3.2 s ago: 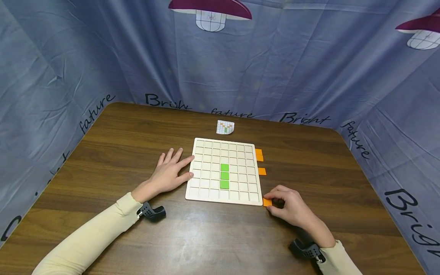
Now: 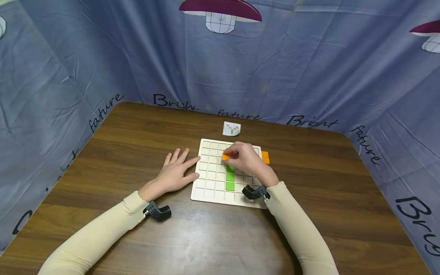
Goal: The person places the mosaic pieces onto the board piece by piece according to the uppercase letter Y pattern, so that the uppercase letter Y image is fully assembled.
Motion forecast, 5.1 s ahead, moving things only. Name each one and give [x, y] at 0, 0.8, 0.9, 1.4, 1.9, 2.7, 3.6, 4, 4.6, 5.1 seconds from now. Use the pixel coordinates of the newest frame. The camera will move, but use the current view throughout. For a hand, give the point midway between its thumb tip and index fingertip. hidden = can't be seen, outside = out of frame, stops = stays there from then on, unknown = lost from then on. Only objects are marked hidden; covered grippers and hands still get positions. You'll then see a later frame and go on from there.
right hand: [228, 158] [224, 158] [224, 159] [225, 159] [225, 160] [226, 159] [258, 162] [267, 168] [272, 172] [271, 173]

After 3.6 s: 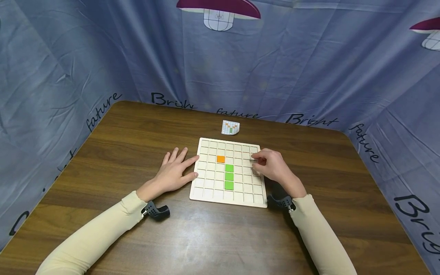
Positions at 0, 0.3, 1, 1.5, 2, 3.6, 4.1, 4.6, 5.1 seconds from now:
orange square mosaic tile: [268, 173] [268, 173] [268, 173] [267, 173] [267, 173] [267, 172] [265, 168] [254, 162] [243, 159]
right hand: [257, 161] [266, 167] [271, 171] [270, 172] [269, 172] [269, 172] [268, 168] [256, 162] [245, 158]

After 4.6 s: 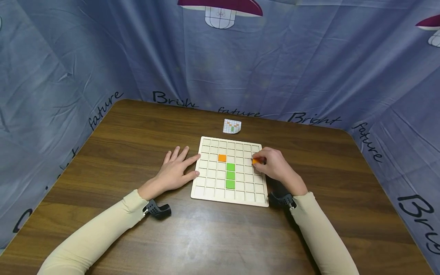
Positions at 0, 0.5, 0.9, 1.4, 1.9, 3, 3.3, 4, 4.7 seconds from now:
orange square mosaic tile: [256, 161] [245, 158] [233, 154] [216, 151] stops
right hand: [258, 161] [246, 157] [233, 154] [217, 152] [215, 151] [216, 150] [216, 150] [220, 146] [259, 141]

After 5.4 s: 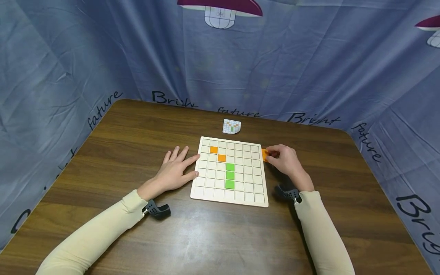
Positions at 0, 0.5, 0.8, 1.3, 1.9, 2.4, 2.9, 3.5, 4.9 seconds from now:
orange square mosaic tile: [265, 158] [265, 158] [265, 158] [266, 160] [266, 160] [266, 160] [267, 159] [258, 155] [239, 158]
right hand: [271, 153] [271, 155] [269, 157] [269, 160] [269, 160] [268, 160] [269, 160] [260, 155] [241, 158]

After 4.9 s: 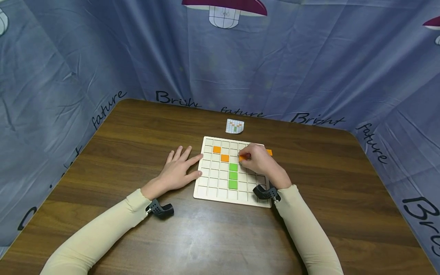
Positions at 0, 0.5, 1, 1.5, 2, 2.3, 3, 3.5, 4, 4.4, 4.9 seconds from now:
right hand: [245, 158] [244, 160] [244, 160] [244, 160] [247, 157] [259, 149] [273, 148] [272, 151] stops

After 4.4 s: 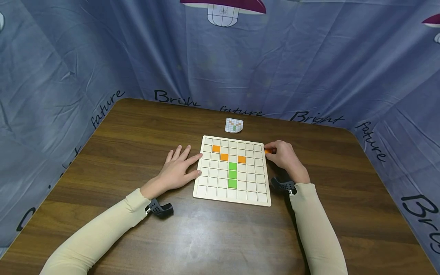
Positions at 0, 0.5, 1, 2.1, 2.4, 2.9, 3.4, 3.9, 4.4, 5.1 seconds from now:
orange square mosaic tile: [268, 151] [268, 151] [267, 149] [255, 149] [253, 149] [250, 151] stops
right hand: [270, 151] [271, 150] [269, 149] [256, 150] [255, 150] [252, 152] stops

